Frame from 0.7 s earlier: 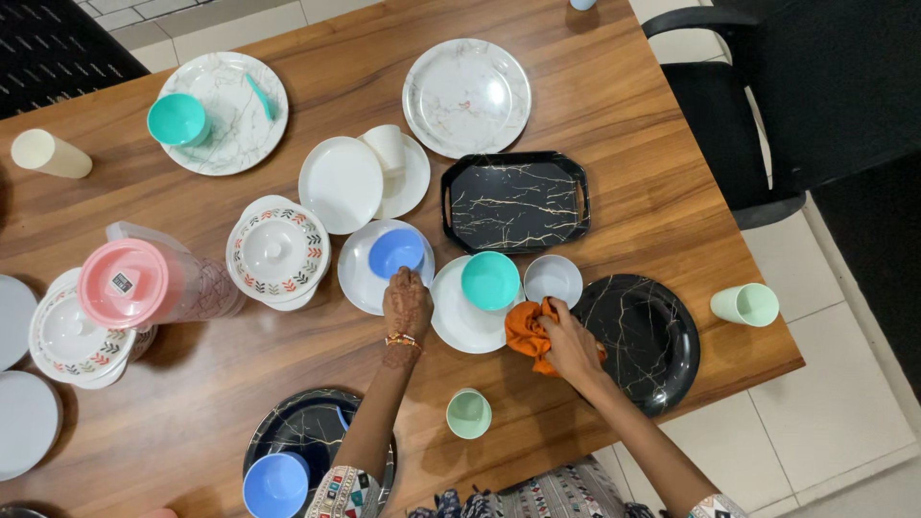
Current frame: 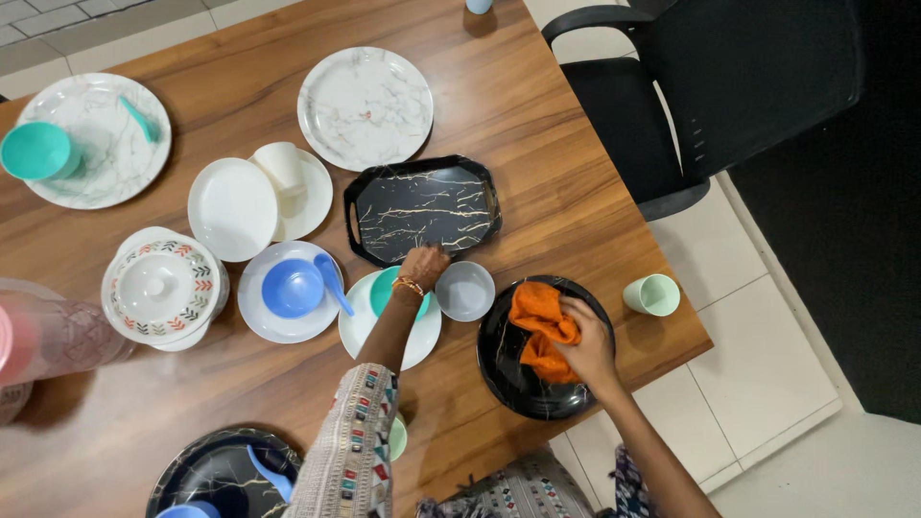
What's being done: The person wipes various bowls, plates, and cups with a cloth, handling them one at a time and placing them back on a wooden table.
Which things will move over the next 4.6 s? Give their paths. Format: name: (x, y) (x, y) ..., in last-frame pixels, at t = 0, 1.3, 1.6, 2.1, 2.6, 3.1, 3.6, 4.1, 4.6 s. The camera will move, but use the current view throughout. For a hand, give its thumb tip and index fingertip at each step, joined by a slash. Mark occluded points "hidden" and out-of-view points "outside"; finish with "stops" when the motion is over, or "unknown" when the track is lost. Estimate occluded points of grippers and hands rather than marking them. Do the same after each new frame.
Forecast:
orange cloth: (544, 328) (483, 271) (498, 247) (448, 298) (558, 267) (561, 233) (563, 218) (566, 224) (601, 214)
black marbled tray with handles: (423, 210) (461, 230) (465, 246) (448, 241) (476, 237) (534, 161) (554, 138) (558, 136) (571, 147)
left hand: (438, 261)/(438, 261) (363, 240)/(369, 232) (382, 256)/(392, 241) (354, 252)/(359, 224) (394, 212)/(412, 192) (467, 174)/(473, 178) (502, 149)/(504, 152) (512, 143)/(515, 157) (484, 169)/(480, 176)
right hand: (552, 339)/(558, 307) (504, 279)/(499, 251) (533, 240)/(504, 215) (477, 326)/(477, 317) (535, 258)/(550, 238) (555, 215)/(581, 209) (571, 197)/(597, 196) (574, 200)/(591, 200) (600, 203)/(601, 200)

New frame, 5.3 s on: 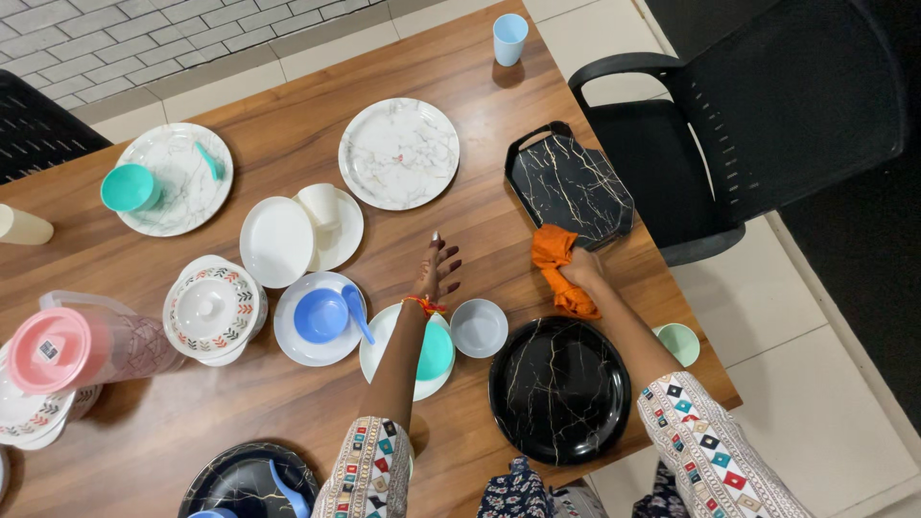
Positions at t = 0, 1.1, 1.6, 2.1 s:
orange cloth: (558, 266) (538, 265) (460, 300) (462, 325)
small grey bowl: (478, 328) (482, 313) (451, 315) (427, 313)
left hand: (434, 236)/(441, 241) (480, 333)/(479, 331) (431, 305)/(434, 309) (376, 315)/(409, 299)
right hand: (551, 269)/(563, 255) (531, 237)/(543, 254) (453, 295)/(463, 296) (447, 309)/(455, 295)

